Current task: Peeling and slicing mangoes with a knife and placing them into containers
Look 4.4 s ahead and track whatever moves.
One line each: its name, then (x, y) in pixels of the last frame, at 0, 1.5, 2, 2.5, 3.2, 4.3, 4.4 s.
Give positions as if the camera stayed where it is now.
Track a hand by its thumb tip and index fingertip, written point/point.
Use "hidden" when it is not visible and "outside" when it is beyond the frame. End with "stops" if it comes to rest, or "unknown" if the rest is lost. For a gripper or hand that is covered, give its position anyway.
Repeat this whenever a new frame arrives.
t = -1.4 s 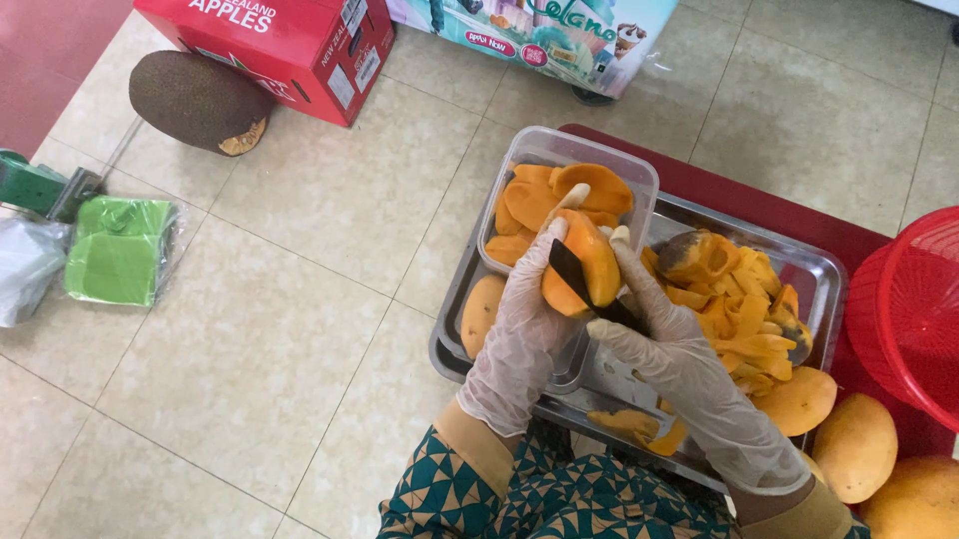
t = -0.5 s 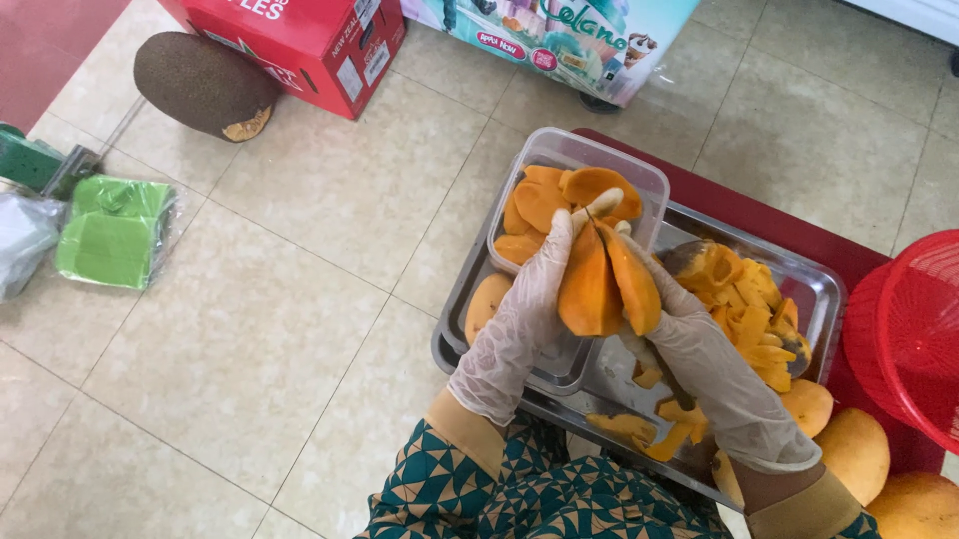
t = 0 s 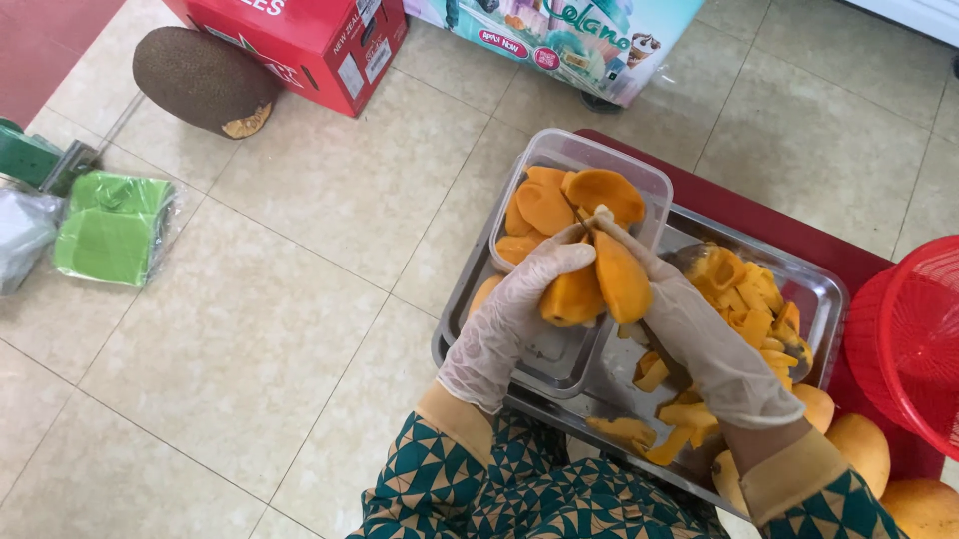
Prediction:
dark-bladed knife: (647, 332) (589, 338) (590, 328) (602, 311) (631, 305) (598, 330) (607, 330)
peeled orange mango: (574, 289) (544, 274) (547, 284) (550, 287) (542, 271) (550, 276) (560, 283)
left hand: (596, 253)/(601, 224) (530, 244)/(563, 214) (533, 240)/(579, 225) (529, 231)/(592, 224) (542, 234)/(547, 197) (539, 235)/(565, 197) (549, 240)/(582, 206)
right hand: (617, 265)/(605, 244) (565, 354)/(570, 261) (567, 343)/(572, 252) (584, 326)/(581, 247) (618, 247)/(606, 317) (578, 346)/(592, 266) (587, 344)/(591, 264)

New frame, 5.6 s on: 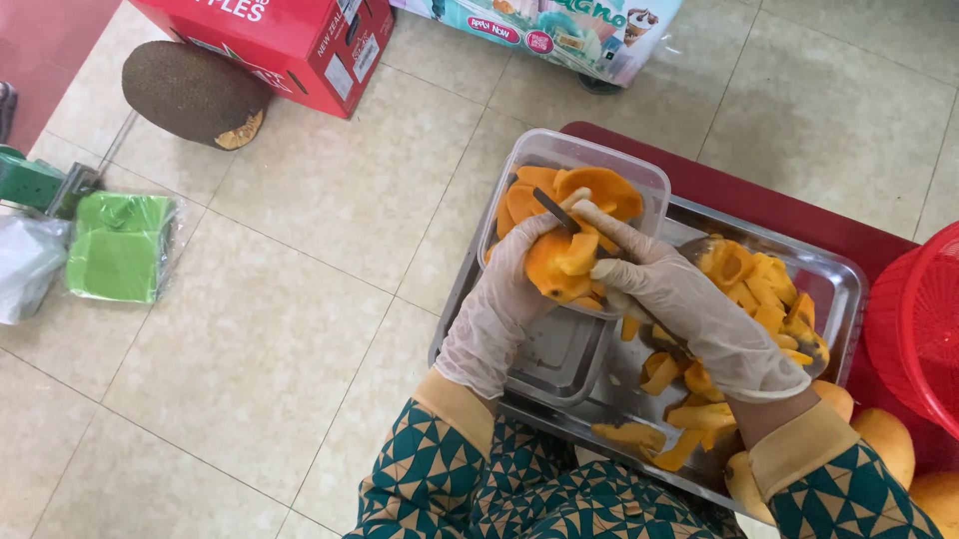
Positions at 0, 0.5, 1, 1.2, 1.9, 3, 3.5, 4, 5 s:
dark-bladed knife: (629, 292) (640, 286) (675, 273) (685, 300) (628, 349) (645, 312) (632, 307) (657, 302) (599, 323)
peeled orange mango: (557, 265) (561, 279) (537, 268) (535, 258) (596, 269) (604, 297) (568, 292) (517, 274) (559, 294)
left hand: (566, 210)/(586, 189) (570, 242)/(597, 232) (541, 224)/(549, 203) (532, 209)/(547, 194) (586, 225)/(609, 216) (552, 229)/(623, 208) (591, 254)/(598, 214) (511, 234)/(544, 201) (548, 239)/(600, 222)
right hand: (586, 267)/(579, 206) (602, 242)/(594, 194) (663, 293)/(653, 209) (677, 320)/(666, 247) (605, 363)/(622, 257) (624, 327)/(620, 239) (601, 282)/(604, 220) (629, 292)/(636, 234) (575, 336)/(577, 253)

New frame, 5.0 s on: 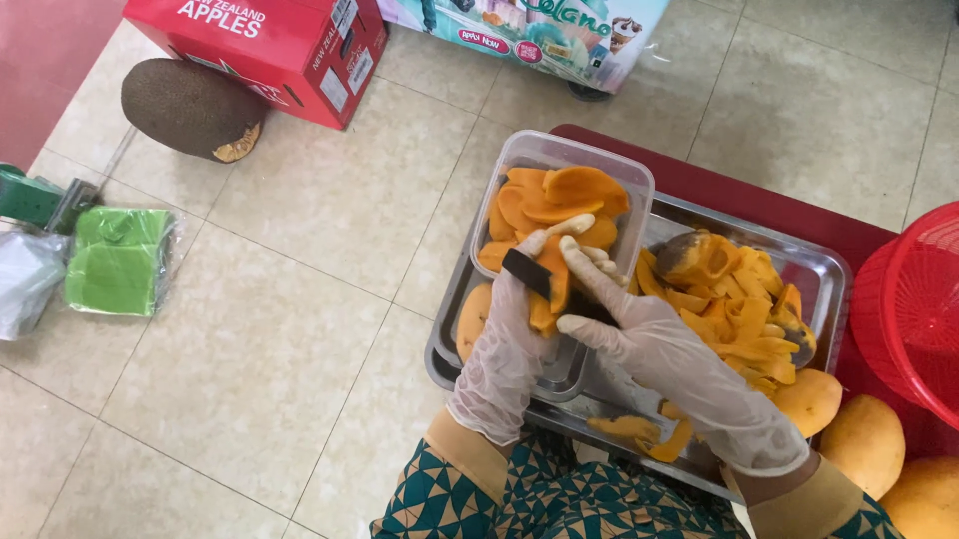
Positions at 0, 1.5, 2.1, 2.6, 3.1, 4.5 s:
dark-bladed knife: (587, 310) (672, 286) (867, 361) (825, 384) (874, 434) (784, 445)
peeled orange mango: (548, 284) (521, 276) (740, 324) stops
yellow mango with dark spots: (475, 320) (475, 320) (475, 320) (475, 320) (494, 304) (707, 355)
left hand: (537, 230)/(586, 213) (519, 244)/(513, 212) (759, 347)/(714, 301) (507, 373)/(498, 341) (542, 339)/(475, 272) (696, 334)/(736, 327)
right hand: (564, 322)/(565, 244) (643, 252)/(660, 205) (862, 332)/(872, 275) (802, 369)/(851, 289) (866, 397)/(891, 330) (751, 458)/(812, 359)

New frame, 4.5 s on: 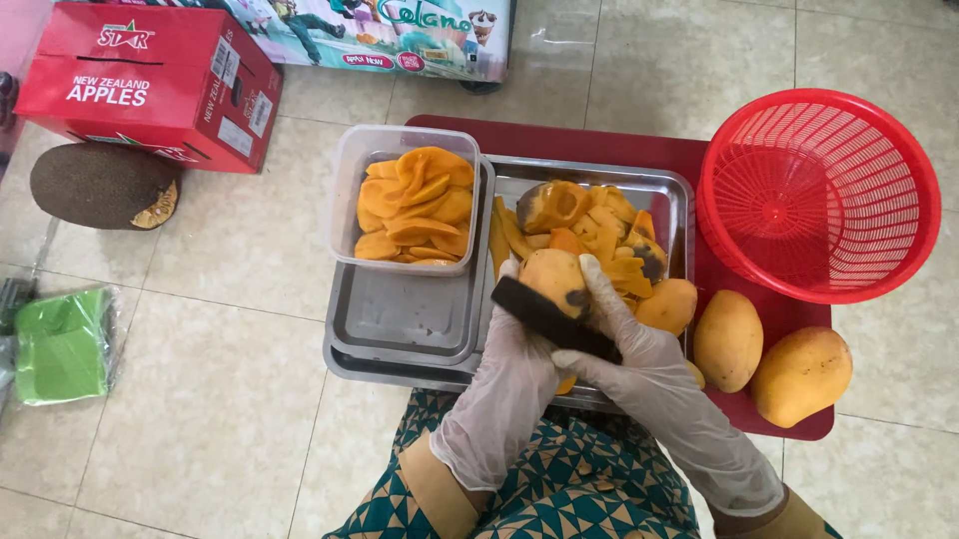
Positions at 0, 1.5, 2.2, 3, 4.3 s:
dark-bladed knife: (581, 338) (568, 308) (624, 316) (582, 336) (585, 329)
yellow mango with dark spots: (553, 286) (532, 287) (531, 292) (519, 265) (533, 290)
left hand: (505, 264)/(553, 252) (491, 259)/(538, 265) (487, 244)/(534, 257) (467, 226)/(540, 230) (491, 252)/(535, 251)
right hand: (557, 357)/(591, 259) (544, 322)/(564, 247) (597, 292)/(594, 242) (566, 363)/(554, 267) (567, 356)/(559, 268)

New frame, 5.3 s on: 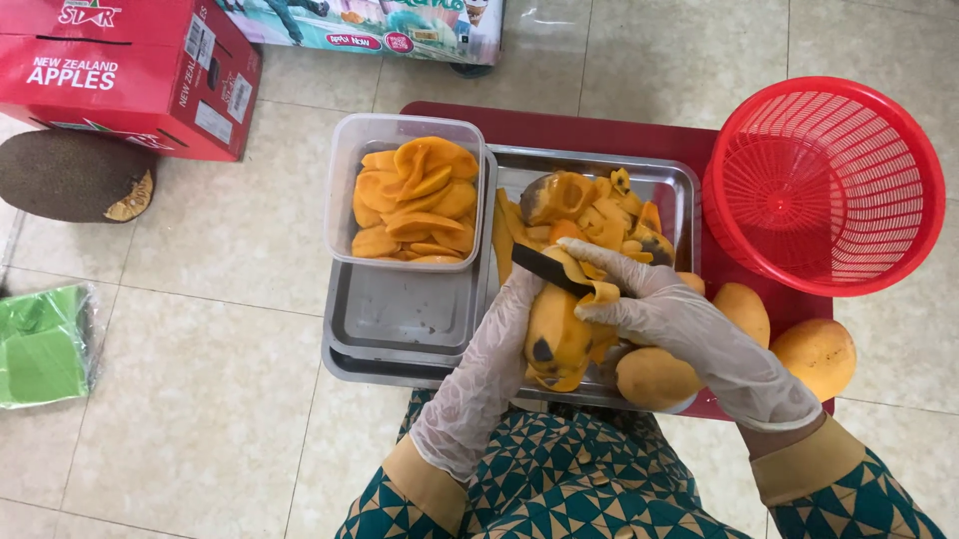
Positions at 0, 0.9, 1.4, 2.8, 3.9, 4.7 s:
dark-bladed knife: (596, 296) (607, 321) (576, 360) (598, 317) (582, 330) (596, 320)
yellow mango with dark spots: (559, 332) (539, 324) (523, 296) (548, 348) (530, 297) (544, 327)
left hand: (554, 266)/(567, 255) (536, 265)/(570, 269) (490, 251)/(532, 262) (554, 307)/(568, 288) (494, 257)/(534, 262) (532, 279)/(545, 254)
right hand: (586, 310)/(566, 249) (595, 259)/(590, 333) (550, 381)/(550, 292) (571, 285)/(555, 301) (556, 348)/(561, 268) (559, 318)/(562, 280)

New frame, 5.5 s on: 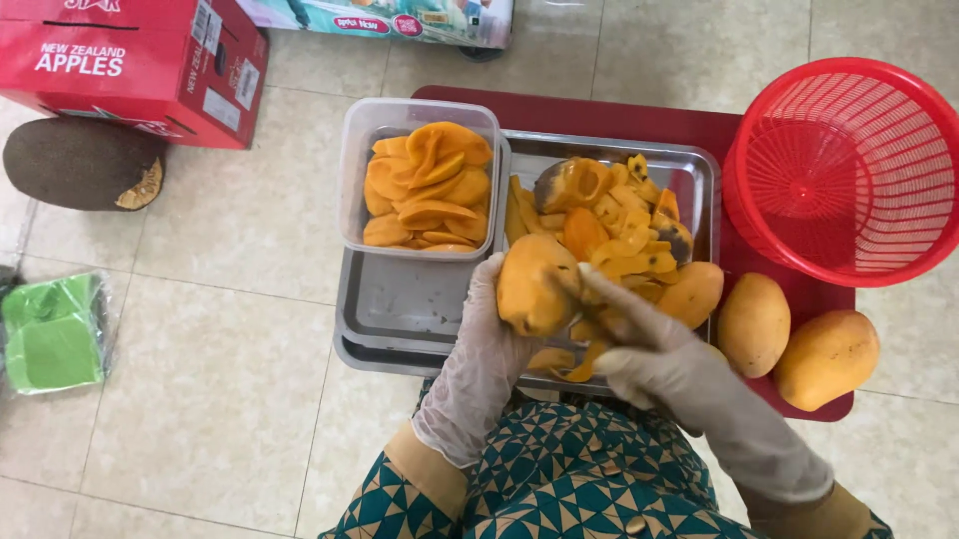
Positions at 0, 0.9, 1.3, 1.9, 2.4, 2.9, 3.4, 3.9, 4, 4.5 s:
dark-bladed knife: (611, 338) (607, 318) (607, 318) (643, 321) (593, 337) (599, 314) (607, 310) (610, 309) (610, 307) (628, 305)
yellow mango with dark spots: (538, 284) (549, 308) (550, 325) (543, 291) (544, 278) (545, 284) (553, 310) (554, 328) stops
left hand: (511, 252)/(537, 252) (543, 269)/(543, 246) (550, 284)/(555, 252) (525, 245)/(542, 249) (508, 245)/(553, 245) (511, 244)/(548, 245) (536, 257)/(555, 251) (543, 288)/(567, 269) (542, 285)/(565, 267) (543, 292)/(567, 251)
right hand: (590, 326)/(591, 302) (572, 341)/(580, 258) (584, 318)/(585, 246) (636, 305)/(603, 298) (561, 358)/(579, 259) (563, 335)/(580, 247) (586, 332)/(593, 252) (581, 317)/(583, 244) (585, 315)/(585, 243) (602, 293)/(597, 239)

